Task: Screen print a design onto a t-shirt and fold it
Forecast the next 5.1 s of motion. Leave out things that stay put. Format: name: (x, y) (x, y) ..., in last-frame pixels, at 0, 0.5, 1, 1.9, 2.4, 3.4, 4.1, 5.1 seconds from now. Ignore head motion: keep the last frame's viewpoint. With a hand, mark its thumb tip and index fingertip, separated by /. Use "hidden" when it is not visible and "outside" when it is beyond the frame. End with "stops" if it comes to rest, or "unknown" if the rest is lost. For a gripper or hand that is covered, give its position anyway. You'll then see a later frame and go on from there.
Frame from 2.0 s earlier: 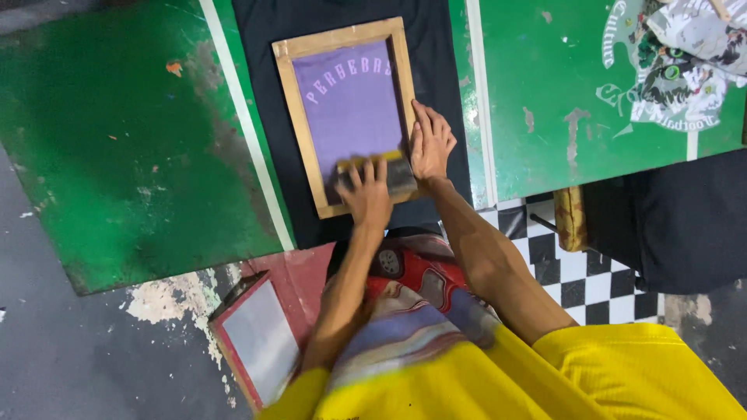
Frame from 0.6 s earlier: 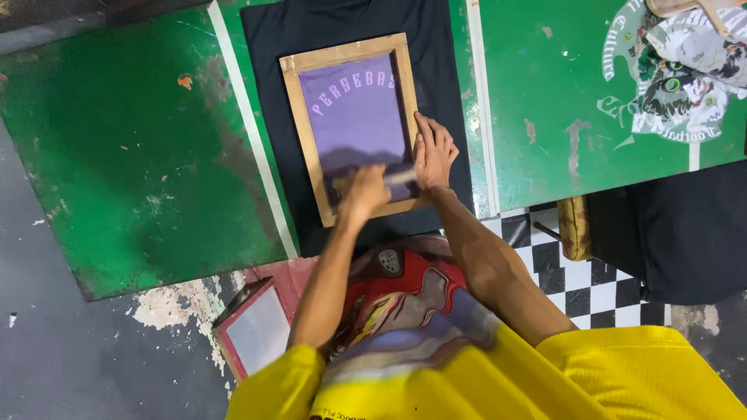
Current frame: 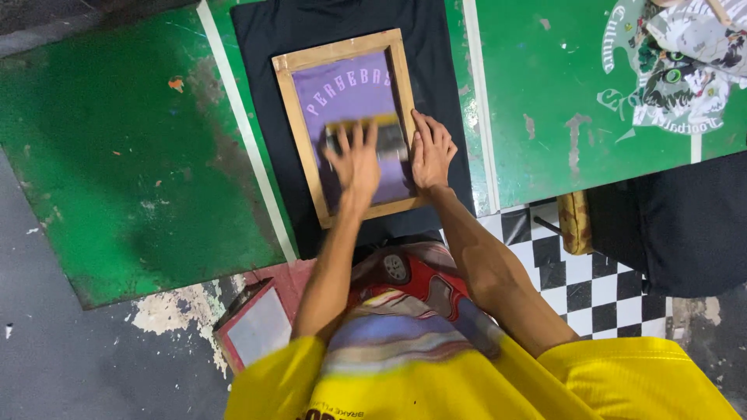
wooden screen frame with purple mesh: (351, 126) (351, 126) (351, 126) (351, 126) (357, 130) (356, 133) (356, 133) (363, 136)
squeegee with yellow blade: (365, 140) (360, 138) (340, 90) stops
left hand: (367, 158)/(372, 124) (368, 148)/(370, 122) (342, 136)/(347, 74) (356, 220)/(354, 203) (353, 210)/(353, 192) (348, 211)/(348, 190) (355, 210)/(352, 195) (317, 146)/(303, 140)
right hand: (417, 134)/(413, 111) (417, 134)/(413, 110) (415, 132)/(413, 109) (412, 209)/(410, 187) (413, 206)/(411, 187) (417, 206)/(416, 184) (417, 209)/(413, 190) (409, 137)/(421, 116)

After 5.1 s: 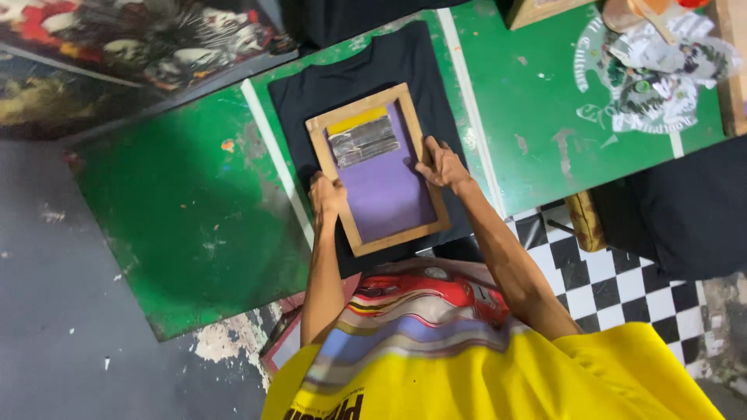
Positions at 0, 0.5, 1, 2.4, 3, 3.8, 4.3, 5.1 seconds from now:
wooden screen frame with purple mesh: (377, 169) (480, 155) (528, 111) (560, 104) stops
black t-shirt with white arched lettering: (368, 146) (368, 146) (368, 146) (368, 146) (384, 159) (673, 253) outside (711, 203)
left hand: (338, 182)/(326, 178) (433, 168)/(416, 165) (483, 128)/(466, 124) (355, 185)/(348, 180) (324, 199)/(306, 202) (526, 222)/(521, 219) (687, 149)/(687, 145) (638, 212)/(633, 207)
right hand: (416, 166)/(425, 147) (524, 146)/(532, 128) (578, 110)/(590, 95) (441, 153)/(454, 149) (459, 158)/(470, 167) (729, 280)/(722, 277) outside (714, 174)/(740, 163)

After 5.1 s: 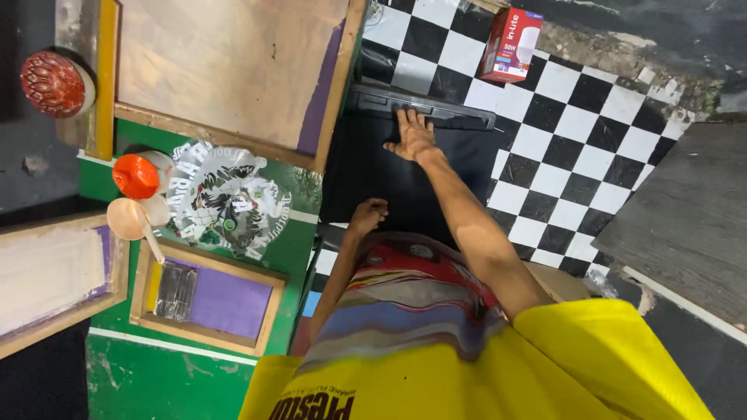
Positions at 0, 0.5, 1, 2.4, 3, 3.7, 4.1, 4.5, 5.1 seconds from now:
pile of black t-shirts: (403, 181) (407, 189) (405, 298) outside outside outside stops
left hand: (387, 213)/(387, 203) (398, 221)/(405, 218) (415, 277)/(417, 268) outside outside outside outside (236, 417)/(242, 407) outside
right hand: (387, 148)/(397, 110) (396, 191)/(398, 175) (447, 411)/(409, 372) outside outside outside outside outside outside

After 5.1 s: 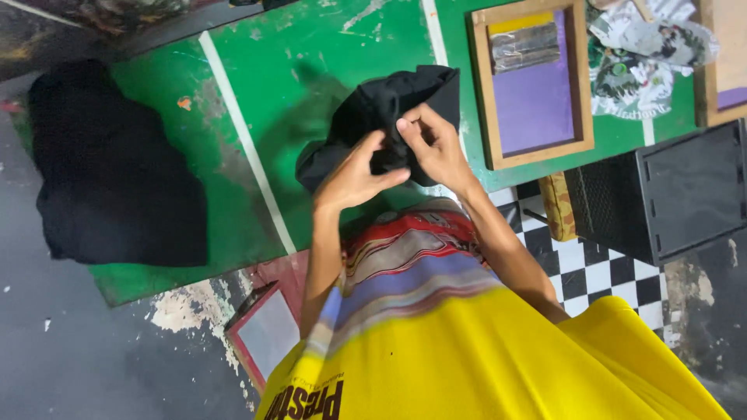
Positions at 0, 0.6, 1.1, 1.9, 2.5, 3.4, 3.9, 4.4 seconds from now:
black t-shirt with red print: (383, 126) (387, 127) (390, 122) (395, 124) (387, 123) (362, 128) (367, 129) (369, 125)
left hand: (402, 171)/(392, 138) (373, 155)/(372, 115) (376, 150)/(376, 128) (369, 163)/(362, 151) (389, 160)/(379, 148) (400, 154)/(371, 127) (358, 124)/(344, 83) (341, 130)/(329, 104)
right hand: (401, 123)/(401, 126) (396, 151)/(389, 146) (379, 147)/(383, 134) (379, 156)/(375, 147) (386, 151)/(385, 152) (401, 128)/(397, 67) (395, 151)/(387, 105) (385, 146)/(381, 139)

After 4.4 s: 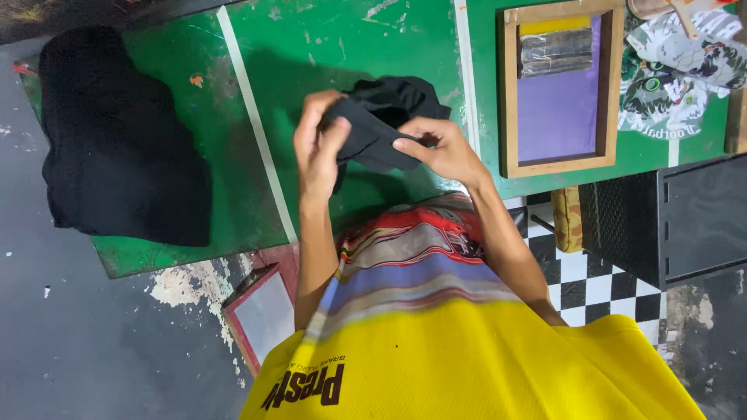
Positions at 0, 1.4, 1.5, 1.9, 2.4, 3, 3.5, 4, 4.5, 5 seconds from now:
black t-shirt with red print: (383, 123) (381, 146) (370, 150) (372, 140) (371, 116) (388, 110) (383, 117) (395, 114) stops
left hand: (353, 126)/(343, 97) (385, 126)/(379, 120) (369, 102)/(360, 110) (322, 64)/(317, 46) (324, 127)/(310, 139) (351, 121)/(340, 97) (386, 103)/(362, 77) (374, 121)/(359, 106) (351, 115)/(359, 101) (350, 116)/(358, 110)
right hand: (397, 145)/(394, 138) (397, 133)/(390, 132) (395, 139)/(393, 143) (398, 128)/(384, 73) (415, 117)/(422, 39) (408, 128)/(425, 50) (400, 145)/(411, 63) (410, 143)/(429, 65) (436, 72)/(442, 74) (397, 117)/(384, 150)

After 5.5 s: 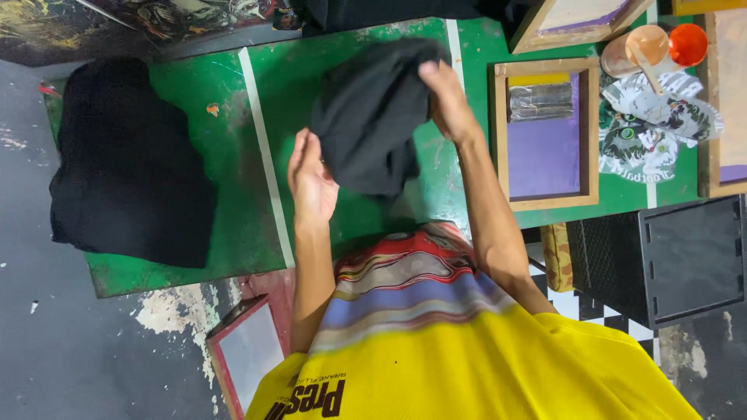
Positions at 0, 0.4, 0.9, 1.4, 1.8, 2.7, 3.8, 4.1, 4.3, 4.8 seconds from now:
black t-shirt with red print: (371, 117) (390, 129) (393, 121) (390, 118) (388, 115) (389, 150) (388, 153) (392, 146) (397, 143) (400, 149)
left hand: (315, 139)/(319, 130) (340, 166)/(341, 165) (373, 179)/(366, 174) (344, 165)/(338, 159) (325, 165)/(309, 153) (341, 150)/(328, 149) (313, 173)/(322, 184) (356, 179)/(349, 157) (401, 176)/(405, 155) (378, 167)/(389, 154)
right hand: (424, 70)/(410, 66) (407, 165)/(408, 164) (375, 177)/(395, 174) (406, 153)/(414, 158) (433, 153)/(451, 144) (451, 131)/(408, 148) (433, 144)/(440, 141) (423, 145)/(421, 148) (404, 172)/(395, 165) (405, 177)/(403, 153)

